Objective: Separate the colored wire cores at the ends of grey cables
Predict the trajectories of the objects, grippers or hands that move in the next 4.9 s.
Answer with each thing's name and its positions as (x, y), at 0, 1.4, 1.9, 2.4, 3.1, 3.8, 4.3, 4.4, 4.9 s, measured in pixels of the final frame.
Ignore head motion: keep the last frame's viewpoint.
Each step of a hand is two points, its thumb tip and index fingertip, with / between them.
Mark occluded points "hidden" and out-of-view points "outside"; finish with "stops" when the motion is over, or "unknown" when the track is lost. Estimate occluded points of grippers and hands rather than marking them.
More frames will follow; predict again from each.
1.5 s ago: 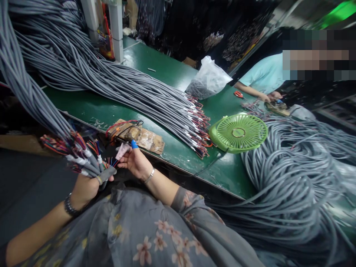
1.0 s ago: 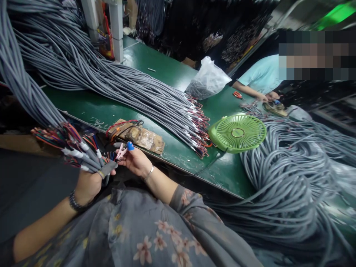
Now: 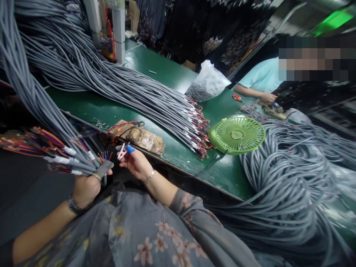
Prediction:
bundle of grey cables with colored wire ends: hidden (75, 155) (80, 157) (81, 154) (79, 158) (84, 167) (66, 166) (66, 168) (81, 164)
right hand: (122, 141)/(118, 151) (126, 140)/(118, 155) (112, 154)/(119, 161) (128, 136)/(119, 148) (133, 140)/(125, 151) (112, 183)/(114, 174) (126, 178)/(127, 182) (123, 179)/(126, 182) (115, 172)/(117, 171)

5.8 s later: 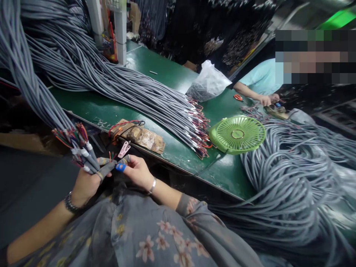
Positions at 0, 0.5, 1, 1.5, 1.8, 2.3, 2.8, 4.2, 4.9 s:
bundle of grey cables with colored wire ends: (81, 152) (87, 160) (88, 161) (78, 156) (79, 156) (80, 157) (79, 157) (87, 161) (85, 146)
left hand: (118, 163)/(112, 168) (121, 174)/(114, 179) (118, 177)/(115, 181) (115, 168)/(110, 176) (113, 167)/(109, 173) (115, 171)/(110, 180) (114, 171)/(109, 182) (118, 173)/(111, 182) (118, 169)/(111, 172)
right hand: (110, 170)/(120, 167) (111, 171)/(116, 166) (109, 171)/(119, 167) (109, 167)/(116, 166) (108, 170)/(117, 168) (109, 169)/(117, 168) (120, 158)/(126, 161) (108, 169)/(116, 168) (122, 143)/(122, 155)

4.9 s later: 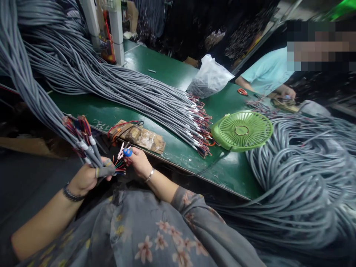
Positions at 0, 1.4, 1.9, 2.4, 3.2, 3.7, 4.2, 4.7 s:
bundle of grey cables with colored wire ends: (83, 148) (82, 151) (86, 153) (81, 157) (86, 156) (81, 155) (83, 153) (85, 156)
right hand: (121, 144)/(123, 156) (121, 142)/(123, 153) (125, 135)/(119, 149) (120, 142)/(118, 154) (124, 139)/(119, 148) (122, 144)/(121, 151) (121, 142)/(121, 152) (123, 141)/(119, 149)

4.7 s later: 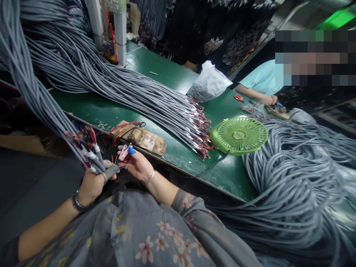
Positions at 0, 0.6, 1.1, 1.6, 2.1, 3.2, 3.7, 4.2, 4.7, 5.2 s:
bundle of grey cables with colored wire ends: (86, 156) (81, 152) (82, 152) (81, 158) (87, 164) (78, 158) (77, 157) (82, 145) (90, 149) (80, 151)
left hand: (120, 166)/(114, 176) (118, 165)/(112, 172) (119, 165)/(113, 173) (117, 170)/(111, 178) (120, 176)/(114, 181) (112, 168)/(111, 175) (111, 167)/(108, 172) (120, 168)/(111, 175) (124, 167)/(115, 174) (118, 168)/(113, 175)
right hand: (124, 142)/(120, 150) (126, 142)/(125, 152) (127, 140)/(120, 149) (121, 152)/(119, 163) (110, 174)/(115, 170) (108, 166)/(118, 167) (111, 172)/(119, 171) (125, 143)/(121, 154) (125, 139)/(120, 150) (127, 141)/(123, 152)

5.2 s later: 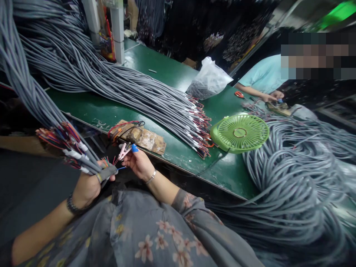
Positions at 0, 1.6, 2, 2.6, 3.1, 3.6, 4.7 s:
bundle of grey cables with colored wire ends: (78, 151) (82, 153) (82, 156) (82, 161) (85, 163) (80, 156) (82, 149)
right hand: (126, 140)/(123, 152) (123, 139)/(120, 148) (123, 138)/(120, 148) (117, 170)/(118, 168) (111, 173)/(116, 170) (123, 153)/(124, 162) (126, 138)/(120, 151)

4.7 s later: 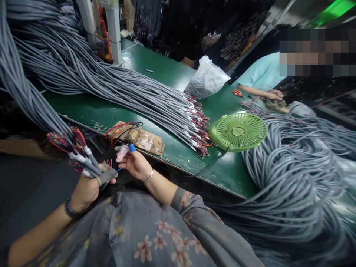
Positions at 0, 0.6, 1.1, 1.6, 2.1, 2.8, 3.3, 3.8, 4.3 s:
bundle of grey cables with colored wire ends: (79, 152) (79, 155) (80, 157) (73, 155) (81, 155) (74, 157) (69, 158) (72, 154) (73, 155)
right hand: (124, 139)/(118, 152) (124, 140)/(116, 151) (125, 138)/(116, 150) (121, 143)/(120, 153) (121, 141)/(119, 151) (116, 166)/(120, 166) (118, 155)/(124, 163) (123, 140)/(118, 151) (123, 141)/(118, 151)

